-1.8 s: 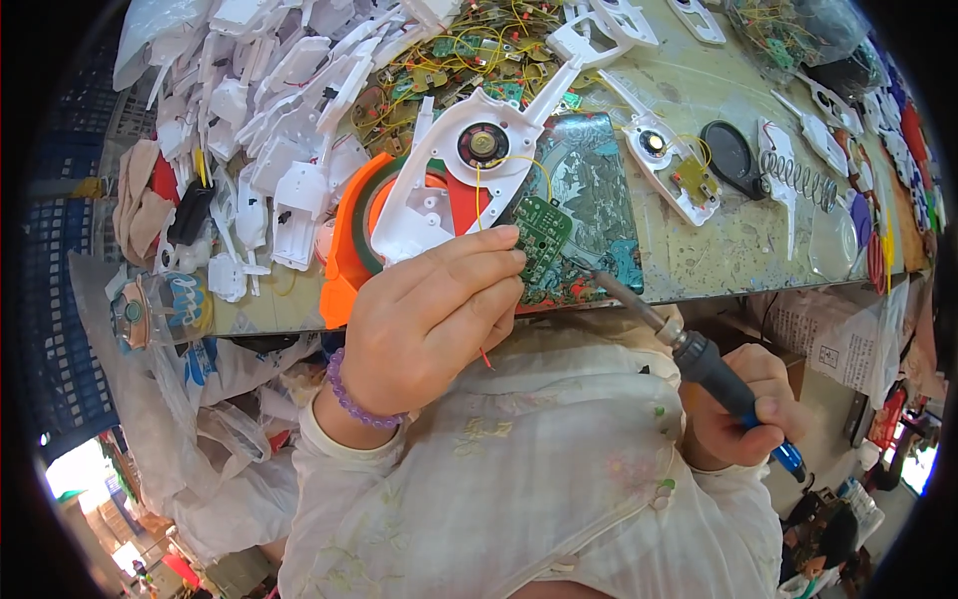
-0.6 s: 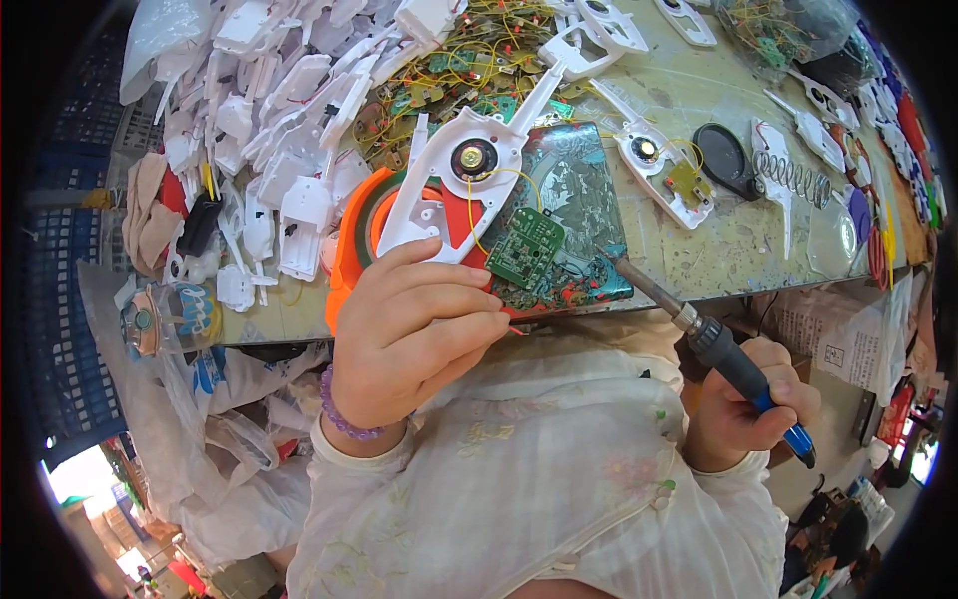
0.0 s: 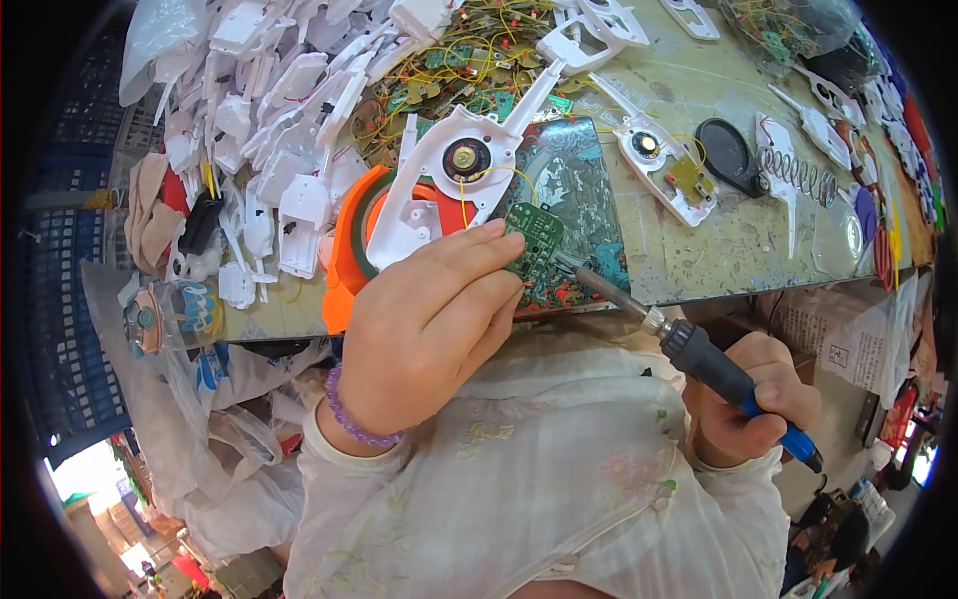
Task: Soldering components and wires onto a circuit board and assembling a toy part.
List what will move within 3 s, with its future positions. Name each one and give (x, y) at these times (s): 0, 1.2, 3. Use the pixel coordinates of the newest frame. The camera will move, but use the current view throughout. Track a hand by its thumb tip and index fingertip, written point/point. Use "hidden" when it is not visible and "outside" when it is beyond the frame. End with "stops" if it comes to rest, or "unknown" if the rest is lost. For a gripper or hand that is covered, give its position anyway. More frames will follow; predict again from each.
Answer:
blue-handled soldering iron: (698, 355) (666, 371) (648, 388)
right hand: (764, 447)/(766, 389) (731, 461)/(731, 404) (695, 479)/(703, 433)

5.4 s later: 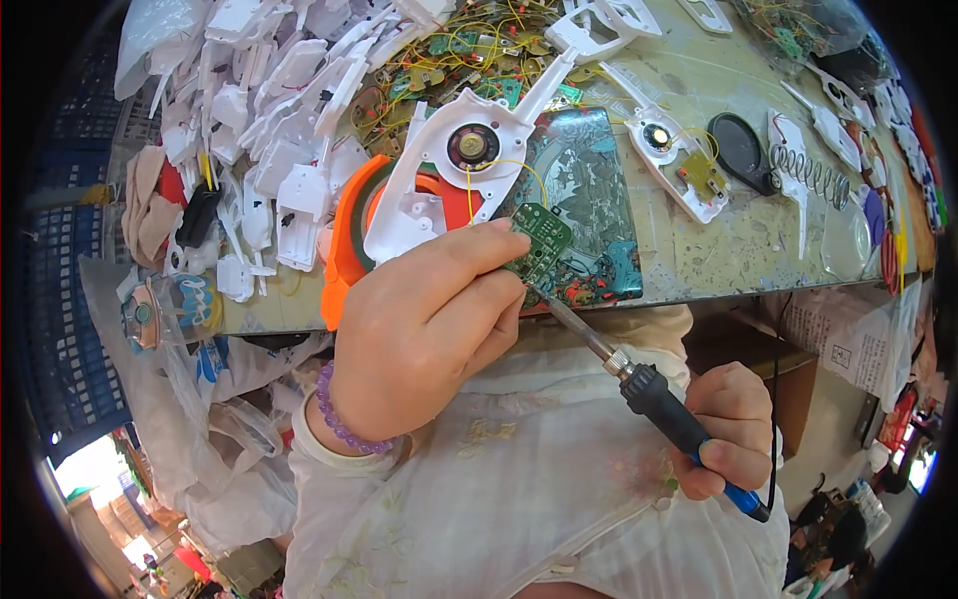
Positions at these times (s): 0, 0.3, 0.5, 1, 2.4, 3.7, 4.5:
blue-handled soldering iron: (653, 398) (653, 396) (653, 399) (700, 384) (748, 408) (823, 294) (922, 365)
white toy front shell with speaker: (454, 166) (454, 166) (454, 166) (454, 166) (424, 200) (329, 448) hidden
green circuit board with yellow wires: (539, 243) (541, 242) (539, 243) (535, 243) (515, 259) (301, 412) hidden
left hand: (499, 294)/(506, 277) (501, 293)/(506, 279) (499, 295)/(505, 279) (498, 293)/(504, 277) (418, 284)/(411, 272) (303, 434)/(301, 431) (419, 319)/(417, 310)
right hand: (693, 494)/(706, 447) (693, 493)/(707, 446) (696, 496)/(707, 449) (741, 491)/(750, 441) (778, 456)/(787, 419) (876, 323)/(853, 327) unknown

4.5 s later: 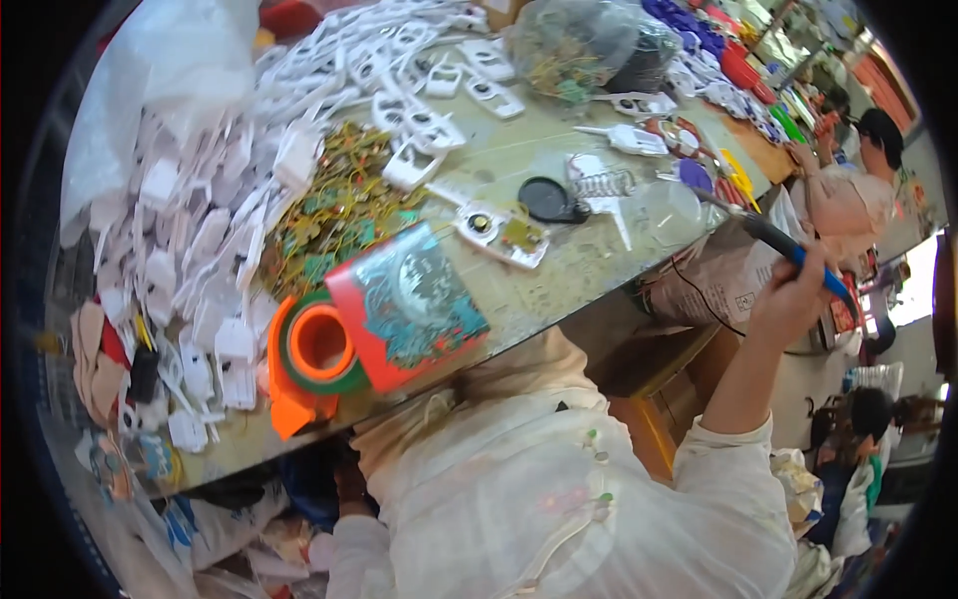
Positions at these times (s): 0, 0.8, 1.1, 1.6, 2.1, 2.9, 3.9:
blue-handled soldering iron: (766, 234) (656, 182) (656, 182) (656, 182) (643, 185) (645, 156) (605, 175)
black soldering iron stand with coil: (561, 198) (561, 198) (561, 198) (561, 198) (563, 200) (559, 215) (543, 182)
white toy back shell: (599, 183) (599, 183) (599, 183) (609, 175) (626, 168) stops
left hand: (359, 457)/(355, 451) (340, 453)/(338, 442) (340, 455)/(340, 448) (335, 460)/(336, 458) (336, 456)/(338, 457) (349, 477)/(346, 472) (335, 464)/(334, 465)
right hand: (812, 244)/(797, 244) (655, 284)/(664, 285) (658, 272)/(664, 271) (610, 248)/(612, 234) (714, 249)/(713, 245) (671, 158)/(670, 139) (716, 175)/(713, 141)

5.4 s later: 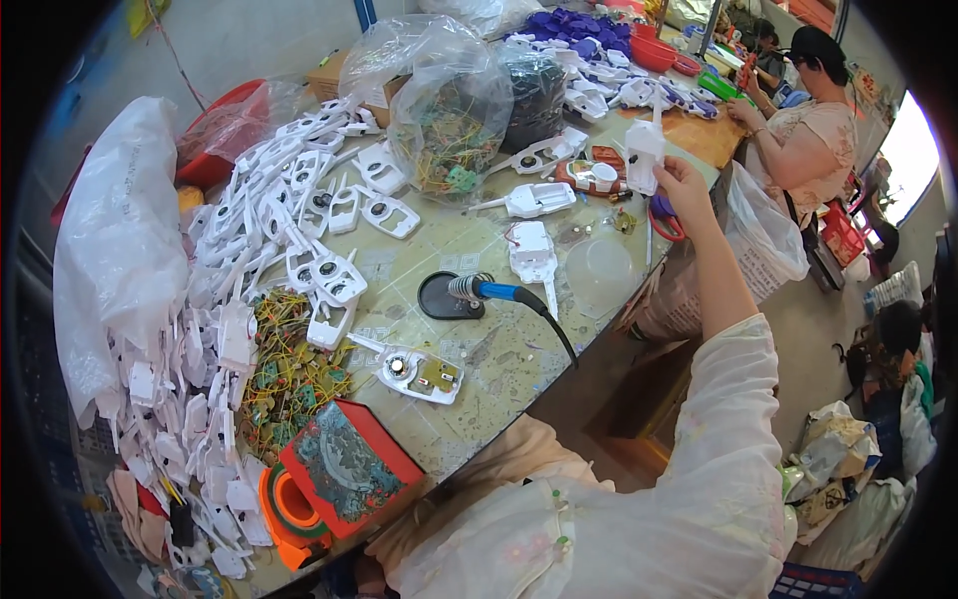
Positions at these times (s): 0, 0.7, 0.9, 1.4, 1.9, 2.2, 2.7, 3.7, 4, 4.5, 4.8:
white toy back shell: (645, 154) (642, 170) (639, 166) (612, 159) (324, 272) (208, 421) hidden hidden hidden hidden hidden
white toy back shell: (537, 199) (537, 199) (537, 199) (537, 199) (537, 199) (537, 199) (537, 199) (522, 109) (405, 127) (178, 372) hidden
left hand: (384, 561)/(381, 561) (382, 557)/(380, 555) (379, 555)/(377, 553) (383, 560)/(381, 557) (251, 497)/(216, 426) (205, 424)/(202, 384) (133, 453)/(124, 453) (150, 447)/(135, 424) (276, 398)/(223, 311) (165, 389)/(157, 359) (150, 499)/(134, 474)
right hand: (652, 168)/(649, 162) (659, 171)/(653, 167) (658, 168)/(648, 163) (630, 154)/(622, 155) (339, 226)/(316, 215) (365, 265)/(331, 232) (617, 160)/(617, 151) (555, 121)/(548, 123) (473, 134)/(467, 135) (463, 154)/(459, 153) (554, 233)/(560, 211)

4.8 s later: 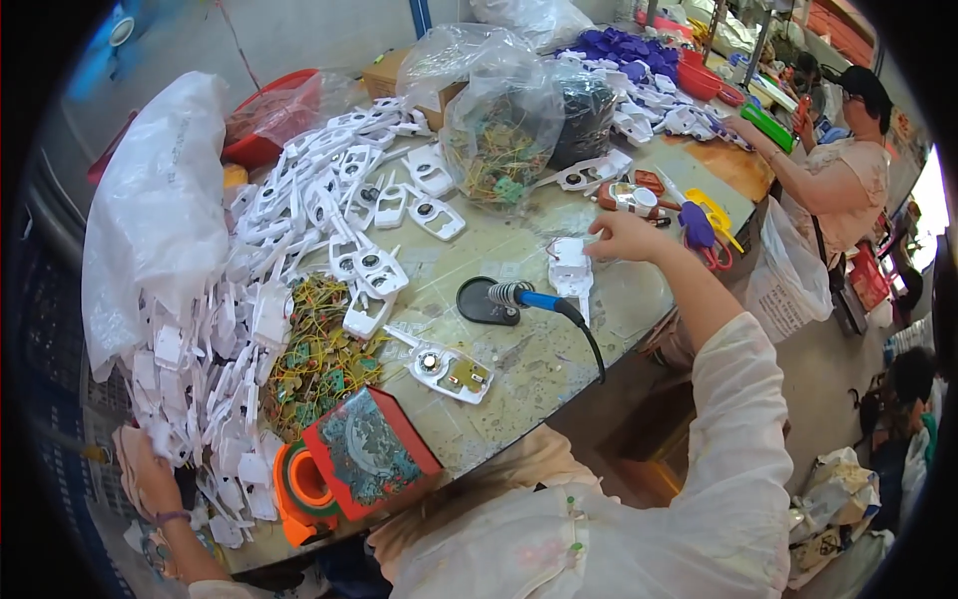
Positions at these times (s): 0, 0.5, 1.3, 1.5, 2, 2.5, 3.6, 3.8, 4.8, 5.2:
white toy back shell: (570, 268) (585, 232) hidden hidden hidden hidden hidden hidden hidden hidden
white toy front shell with speaker: (590, 172) (590, 172) (590, 172) (590, 172) (580, 177) (633, 119) (374, 461) (374, 454) (344, 421) (336, 424)
green circuit board with yellow wires: hidden hidden hidden hidden hidden hidden (300, 484) (302, 488) (329, 472) (334, 492)
left hand: (155, 458)/(144, 431) (201, 494)/(178, 458) (161, 383)/(137, 359) (156, 420)/(139, 400) (166, 438)/(137, 421) (172, 441)/(148, 419) (325, 490)/(309, 457) (328, 506)/(310, 457) (358, 494)/(343, 478) (355, 504)/(330, 474)
right hand: (593, 253)/(600, 231) (599, 236)/(603, 195) (572, 112)/(573, 70) (657, 165)/(664, 151) (589, 191)/(589, 186) (654, 132)/(655, 132) (429, 433)/(419, 440) (410, 429)/(400, 440) (428, 452)/(397, 451) (390, 499)/(366, 483)

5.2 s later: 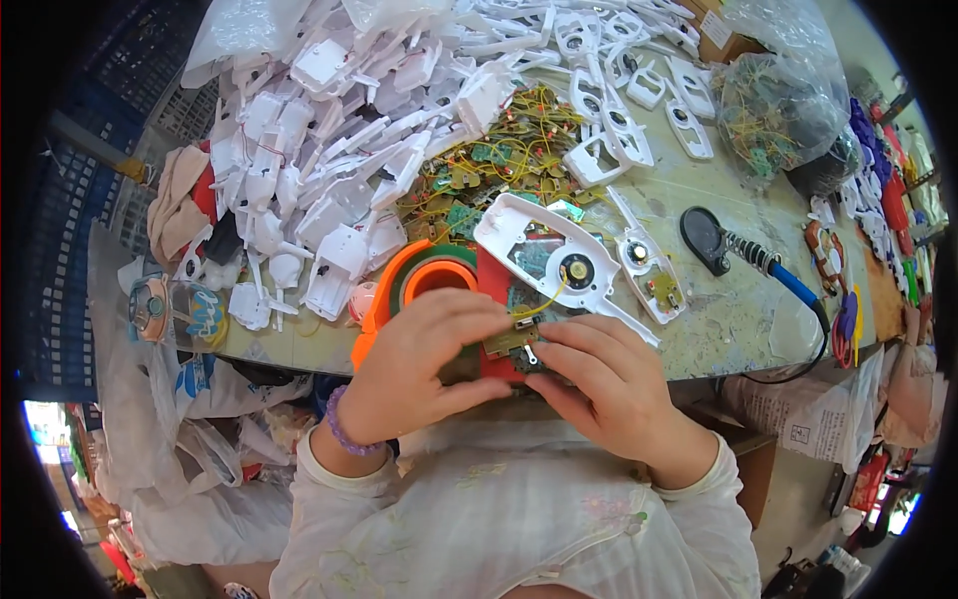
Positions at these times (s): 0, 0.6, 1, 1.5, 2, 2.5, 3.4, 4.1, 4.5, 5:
green circuit board with yellow wires: (512, 343) (533, 340) (533, 343) (513, 357) (513, 357) (513, 357) (524, 346) (532, 332) (535, 325) (541, 321)
white toy back shell: (335, 270) (335, 270) (338, 235) (294, 321) (408, 348) (454, 363) (455, 370) (423, 327) (464, 382) (472, 369)
left hand: (497, 363)/(504, 314) (493, 326)/(482, 280) (382, 253)/(359, 216) (274, 307)/(282, 267) (372, 284)/(352, 205) (462, 346)/(474, 308) (479, 350)/(490, 324) (501, 363)/(500, 356) (491, 353)/(499, 340) (492, 362)/(502, 348)
right hand: (544, 377)/(545, 348) (566, 349)/(572, 309) (565, 338)/(573, 302) (563, 390)/(567, 377) (447, 411)/(413, 388) (481, 346)/(487, 327) (541, 341)/(559, 325) (555, 352)/(558, 319) (561, 344)/(562, 312) (501, 426)/(483, 414)

